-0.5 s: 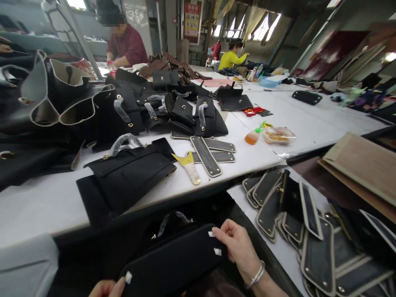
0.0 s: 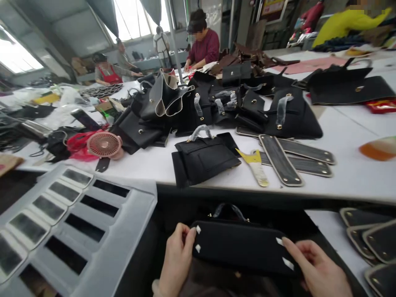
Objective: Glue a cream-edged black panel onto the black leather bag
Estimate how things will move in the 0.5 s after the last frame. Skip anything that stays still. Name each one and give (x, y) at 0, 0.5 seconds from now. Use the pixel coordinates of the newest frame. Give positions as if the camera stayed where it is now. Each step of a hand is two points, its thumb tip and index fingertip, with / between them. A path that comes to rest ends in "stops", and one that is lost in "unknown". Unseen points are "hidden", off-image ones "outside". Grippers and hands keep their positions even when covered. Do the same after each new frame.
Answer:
left hand: (195, 228)/(192, 241) (191, 234)/(193, 223)
right hand: (284, 242)/(292, 256) (291, 250)/(291, 234)

